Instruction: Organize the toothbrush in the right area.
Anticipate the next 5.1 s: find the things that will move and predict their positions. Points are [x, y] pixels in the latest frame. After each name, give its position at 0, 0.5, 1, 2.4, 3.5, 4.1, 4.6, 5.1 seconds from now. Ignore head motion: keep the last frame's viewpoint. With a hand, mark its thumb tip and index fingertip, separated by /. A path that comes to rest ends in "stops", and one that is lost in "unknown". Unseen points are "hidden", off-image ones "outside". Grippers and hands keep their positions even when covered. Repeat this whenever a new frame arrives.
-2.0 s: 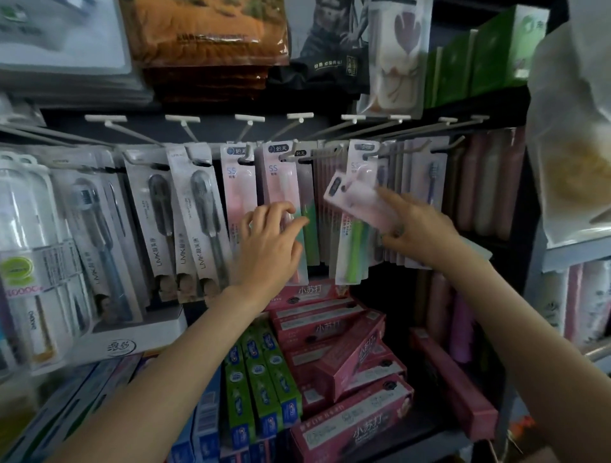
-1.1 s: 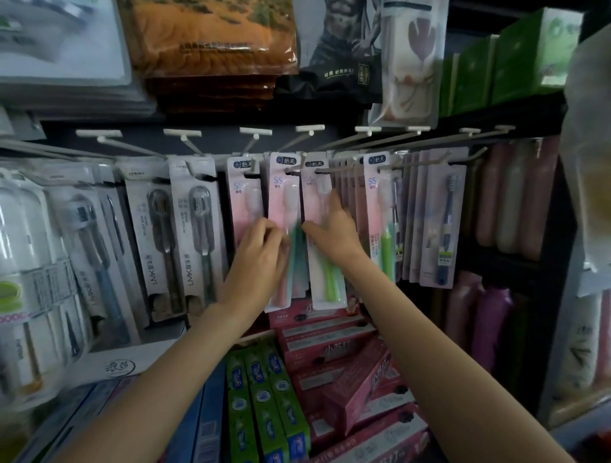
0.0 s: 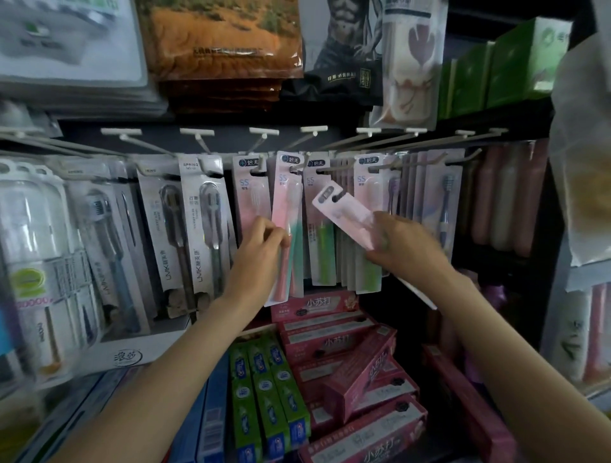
green toothbrush in pink pack: [370, 239] [342, 235] [321, 219] hidden hidden hidden hidden hidden
green toothbrush in pink pack: [368, 215] [368, 215] [361, 225] [323, 221] stops
pink toothbrush in pink pack: [285, 227] [283, 228] [283, 226] [298, 220] [290, 224] stops
green toothbrush in pink pack: hidden hidden hidden [356, 226] [344, 217] [345, 215] [340, 214] [339, 210]
purple toothbrush in pale pack: hidden hidden hidden [387, 215] [402, 223] [409, 220] [386, 218] [403, 214]
left hand: [284, 234]/[285, 236] [287, 231]/[282, 234] [277, 249]/[283, 245] [318, 217]/[329, 196] [338, 254]/[349, 240] [343, 258]/[350, 246] [341, 255]/[338, 247] [329, 257]/[336, 246]
right hand: [371, 248]/[373, 221] [316, 219]/[341, 210] [343, 229]/[389, 187] [370, 205]/[362, 174] [404, 247]/[422, 215] [415, 250]/[424, 214] [367, 251]/[361, 230] [398, 257]/[396, 234]

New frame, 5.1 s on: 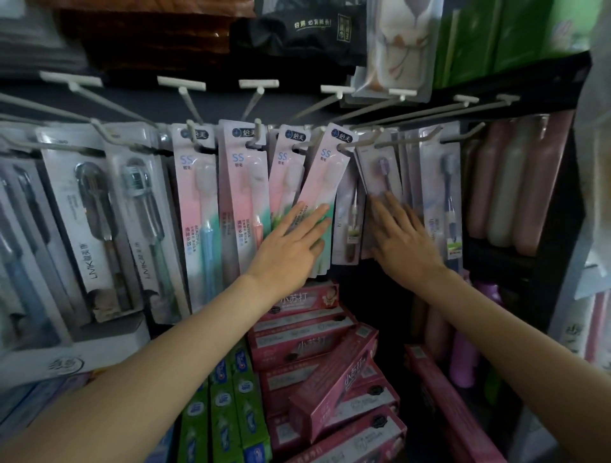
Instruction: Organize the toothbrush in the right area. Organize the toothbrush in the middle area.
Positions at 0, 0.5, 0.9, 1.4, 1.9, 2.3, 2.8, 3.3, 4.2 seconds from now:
green toothbrush in pink pack: [316, 196] [327, 205] [337, 214] stops
purple toothbrush in pale pack: [390, 202] [371, 210] stops
left hand: [302, 252]/[310, 239] [306, 280]/[320, 260] [215, 298]/[235, 265] outside outside outside outside [114, 312]/[135, 257] [158, 310]/[175, 264]
right hand: [382, 251]/[381, 224] [379, 260]/[372, 237] [298, 246]/[284, 224] outside outside outside [149, 294]/[157, 243] [219, 267]/[252, 236] [301, 272]/[303, 251]

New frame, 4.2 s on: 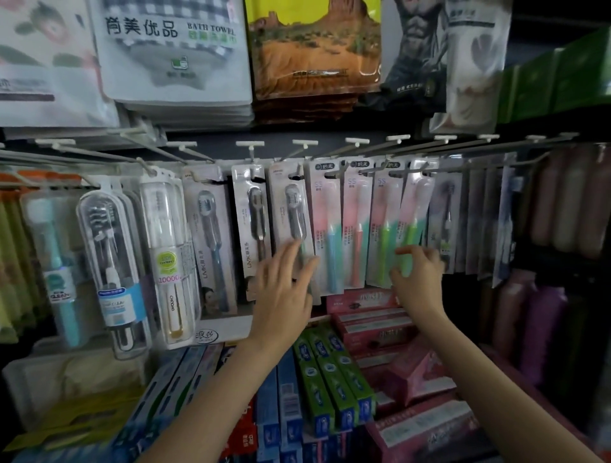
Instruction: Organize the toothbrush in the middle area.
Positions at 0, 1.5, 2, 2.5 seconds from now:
blue toothbrush in pale pack: [506, 222] [495, 229] [484, 231] [469, 226]
left hand: [301, 288]/[313, 256] [377, 275]/[395, 245] [376, 275]/[395, 244] [376, 271]/[395, 238]
right hand: [396, 266]/[396, 251] [488, 237]/[489, 208] [473, 216]/[471, 189] [463, 218]/[471, 194]

